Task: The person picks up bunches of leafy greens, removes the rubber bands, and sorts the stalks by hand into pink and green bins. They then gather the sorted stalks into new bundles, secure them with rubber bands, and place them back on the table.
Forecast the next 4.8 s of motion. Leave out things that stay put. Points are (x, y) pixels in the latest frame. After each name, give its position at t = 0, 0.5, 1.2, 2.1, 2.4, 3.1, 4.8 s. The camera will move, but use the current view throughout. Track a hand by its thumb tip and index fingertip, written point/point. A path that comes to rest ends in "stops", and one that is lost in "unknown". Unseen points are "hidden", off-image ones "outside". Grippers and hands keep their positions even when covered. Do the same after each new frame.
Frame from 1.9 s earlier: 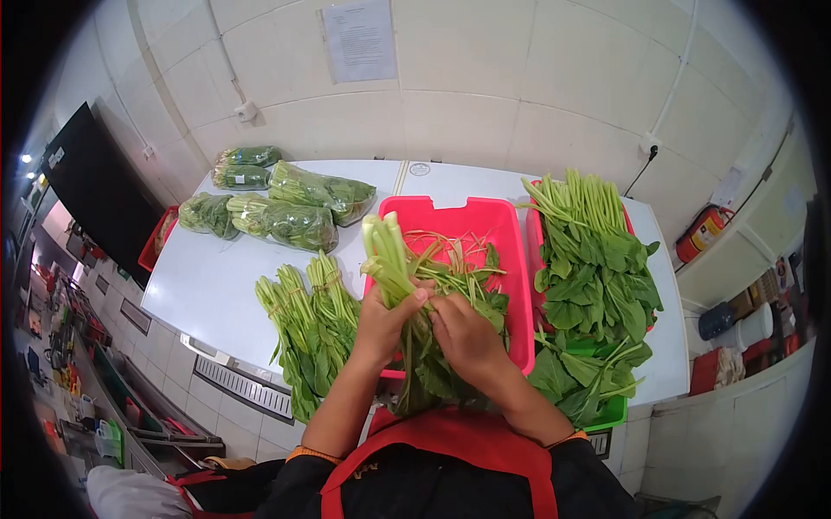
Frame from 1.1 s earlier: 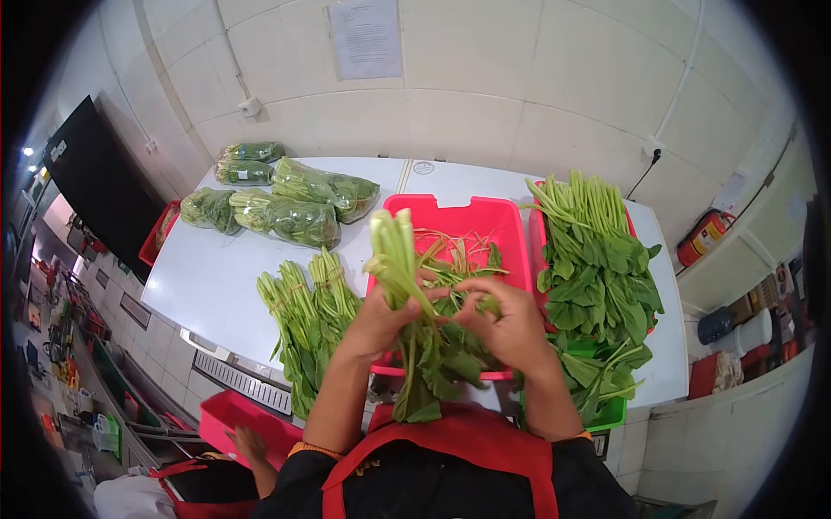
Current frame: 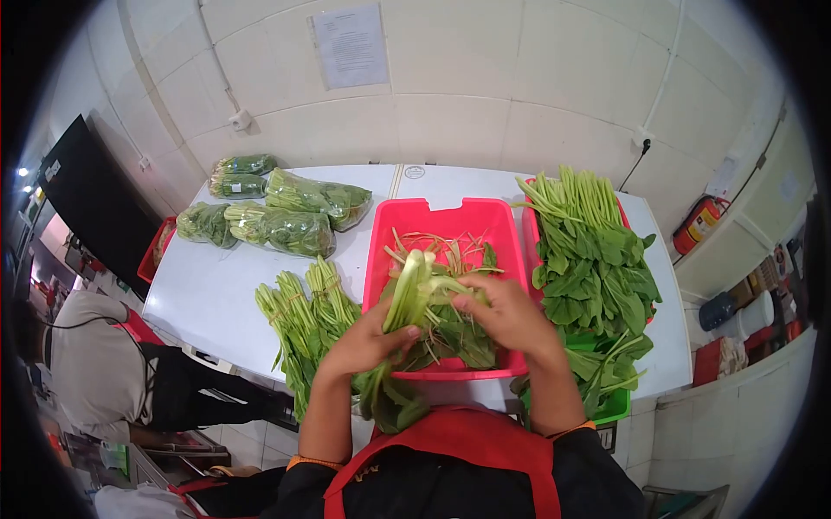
bunch of leafy greens: (397, 335) (366, 328) (442, 323) (407, 310) (468, 325) (603, 212) hidden
bunch of leafy greens: (335, 306) (335, 306) (335, 306) (335, 306) (335, 306) (335, 306) (290, 296)
leafy green stalk: hidden hidden (473, 294) (560, 343) (614, 358) hidden hidden
left hand: (416, 332)/(415, 318) (379, 302)/(381, 303) (452, 287)/(457, 269) (393, 262)/(417, 277) (470, 304)/(484, 289) (420, 328)/(429, 301) (291, 267)/(288, 255)
right hand: (461, 300)/(463, 287) (488, 249)/(487, 228) (472, 262)/(465, 233) (574, 320)/(574, 307) (508, 331)/(522, 285) (602, 93)/(600, 123) (634, 298)/(633, 270)

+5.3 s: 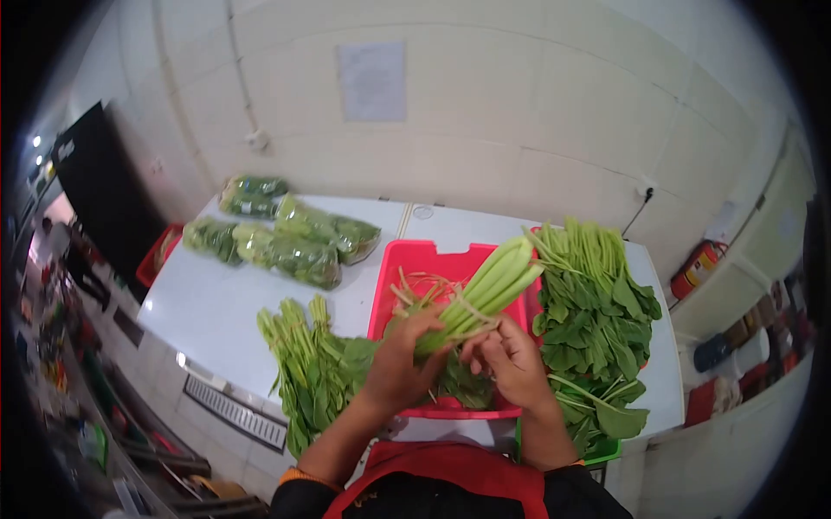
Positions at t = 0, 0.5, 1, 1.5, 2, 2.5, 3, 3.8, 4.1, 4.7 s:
bunch of leafy greens: (448, 322) (448, 329) (426, 331) (430, 334) (398, 332) (394, 353) (393, 346) (390, 342) (397, 338) (425, 356)
tan bundle tie: (473, 309) (465, 323) (442, 314) (467, 304) (480, 261) hidden hidden hidden hidden hidden
leafy green stalk: hidden hidden hidden hidden hidden hidden (476, 334) (609, 384) (589, 412) (596, 406)
left hand: (449, 349)/(437, 323) (451, 345)/(451, 307) (443, 333)/(450, 310) (446, 331)/(449, 311) (397, 310)/(402, 298) (369, 319)/(411, 273) (359, 311)/(377, 286) (358, 304)/(364, 290) (382, 315)/(396, 288) (436, 356)/(446, 340)
right hand: (484, 341)/(468, 328) (493, 348)/(499, 341) (475, 346)/(479, 342) (516, 320)/(515, 313) (501, 316)/(500, 300) (408, 363)/(408, 342) (485, 316)/(484, 306) (662, 346)/(667, 340) (619, 384)/(634, 374) (447, 345)/(441, 330)

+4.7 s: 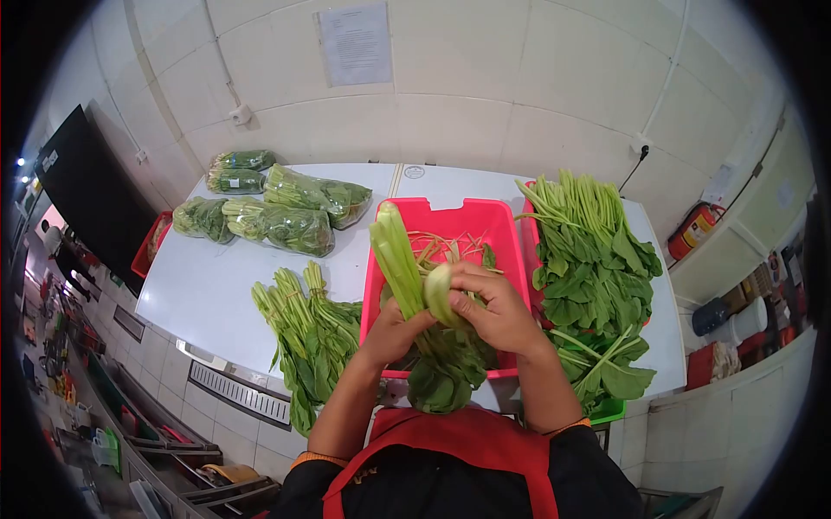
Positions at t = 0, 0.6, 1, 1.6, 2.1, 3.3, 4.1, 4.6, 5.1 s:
bunch of leafy greens: (423, 311) (443, 308) (460, 303) (489, 280) (580, 237) (583, 251) stops
bunch of leafy greens: (327, 317) (327, 317) (327, 317) (327, 317) (332, 319) (404, 301) (441, 315) (439, 304) (447, 295)
left hand: (435, 311)/(444, 295) (445, 303)/(440, 284) (454, 300)/(448, 271) (460, 334)/(450, 268) (336, 302)/(313, 295) (424, 297)/(400, 252) (437, 321)/(436, 279) (429, 312)/(438, 275) (443, 309)/(443, 278)
right hand: (446, 298)/(438, 283) (509, 261)/(491, 234) (471, 280)/(471, 251) (513, 220)/(508, 222) (573, 218)/(593, 196) (425, 283)/(429, 270) (475, 280)/(476, 261) (457, 292)/(456, 277) (460, 289)/(457, 278)

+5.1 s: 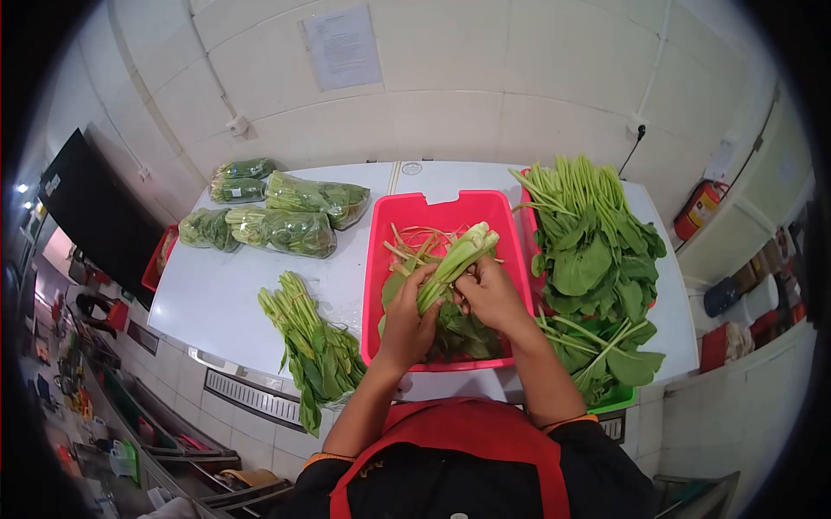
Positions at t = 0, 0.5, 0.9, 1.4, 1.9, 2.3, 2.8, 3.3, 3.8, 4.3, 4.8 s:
bunch of leafy greens: (439, 285) (424, 279) (404, 277) (393, 282) (392, 286) (374, 291) (365, 293) (381, 284) (378, 290) (381, 292) (383, 297)
tan rubber band: hidden (420, 272) hidden hidden hidden hidden hidden hidden hidden (372, 320) (364, 329)
left hand: (435, 299)/(432, 268) (420, 286)/(412, 262) (402, 273)/(400, 259) (405, 281)/(394, 254) (401, 279)/(392, 246) (380, 278)/(373, 253) (357, 269)/(363, 254) (427, 283)/(382, 231) (400, 282)/(375, 248) (399, 279)/(385, 247) (404, 292)/(392, 257)
right hand: (452, 279)/(449, 267) (432, 291)/(428, 271) (453, 312)/(448, 309) (434, 288)/(434, 268) (442, 263)/(452, 223) (488, 204)/(476, 199) (524, 190)/(524, 176) (429, 246)/(426, 238) (495, 195)/(503, 176) (450, 221)/(440, 221) (405, 276)/(416, 259)

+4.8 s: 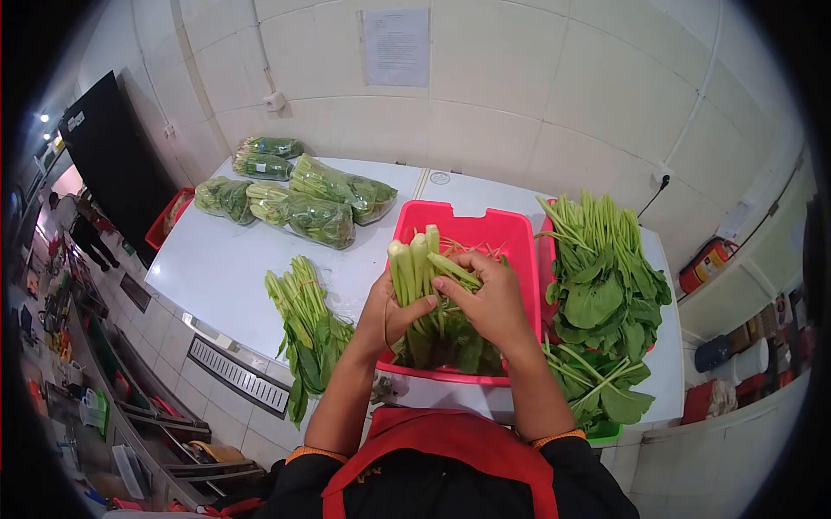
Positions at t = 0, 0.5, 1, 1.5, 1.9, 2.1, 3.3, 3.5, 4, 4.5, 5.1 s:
bunch of leafy greens: (422, 298) (419, 300) (414, 302) (403, 307) (407, 305) (406, 305) (377, 299) (414, 302) (434, 311) (416, 300) (429, 298)
tan rubber band: (387, 327) (383, 326) (377, 323) (357, 324) (355, 321) (351, 321) (365, 277) (367, 270) (387, 282) (379, 295) (370, 312)
leafy green stalk: hidden hidden hidden hidden hidden hidden (579, 252) (520, 275) (490, 265) (504, 269) (514, 290)
left hand: (434, 296)/(426, 261) (428, 290)/(422, 262) (426, 286)/(426, 272) (411, 289)/(416, 277) (406, 291)/(421, 265) (403, 285)/(419, 263) (382, 269)/(383, 273) (444, 288)/(442, 266) (453, 300)/(452, 293) (432, 281)/(426, 275) (443, 274)/(450, 276)
right hand: (440, 281)/(451, 267) (455, 276)/(456, 265) (488, 256)/(490, 244) (584, 216)/(584, 211) (427, 296)/(429, 277) (431, 290)/(430, 275) (590, 214)/(582, 214) (537, 235)/(529, 231) (492, 247)/(483, 242) (482, 260)/(491, 237) (524, 252)/(522, 249)

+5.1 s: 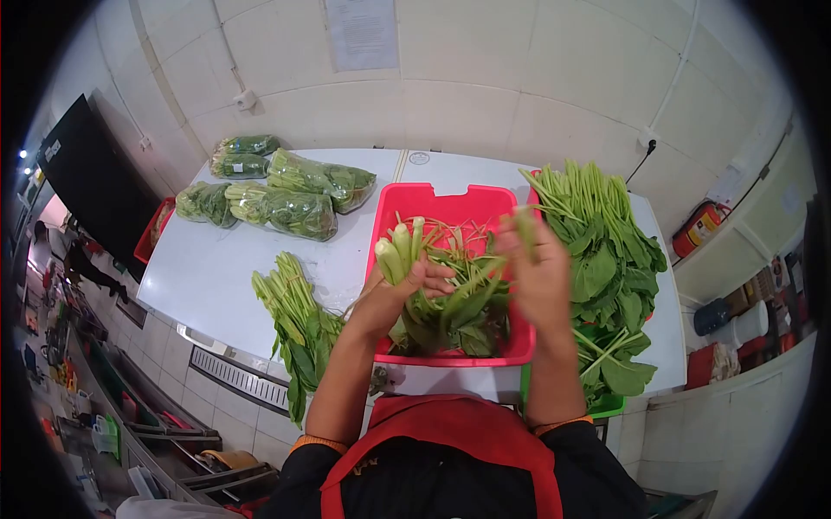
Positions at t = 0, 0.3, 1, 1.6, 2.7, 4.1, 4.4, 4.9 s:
bunch of leafy greens: (410, 285) (386, 277) (484, 296) (527, 275) (596, 211) (592, 219) stops
bunch of leafy greens: (308, 309) (308, 309) (308, 309) (308, 309) (306, 319) (386, 282) (428, 251) (430, 224)
tan rubber band: (351, 306) (329, 285) hidden hidden hidden hidden hidden hidden
leafy green stalk: (496, 272) (627, 293) (612, 351) (612, 351) hidden hidden hidden hidden
left hand: (422, 260)/(431, 260) (343, 231)/(384, 239) (485, 296)/(495, 278) (442, 264)/(439, 229) (306, 318)/(285, 318) (368, 266)/(408, 244) (439, 261)/(428, 231) (442, 225)/(444, 205)
right hand: (506, 230)/(503, 227) (644, 251)/(638, 249) (491, 311)/(518, 266) (577, 225)/(550, 229) (614, 179)/(631, 167) (398, 276)/(406, 246) (447, 253)/(450, 251) (473, 234)/(479, 203)

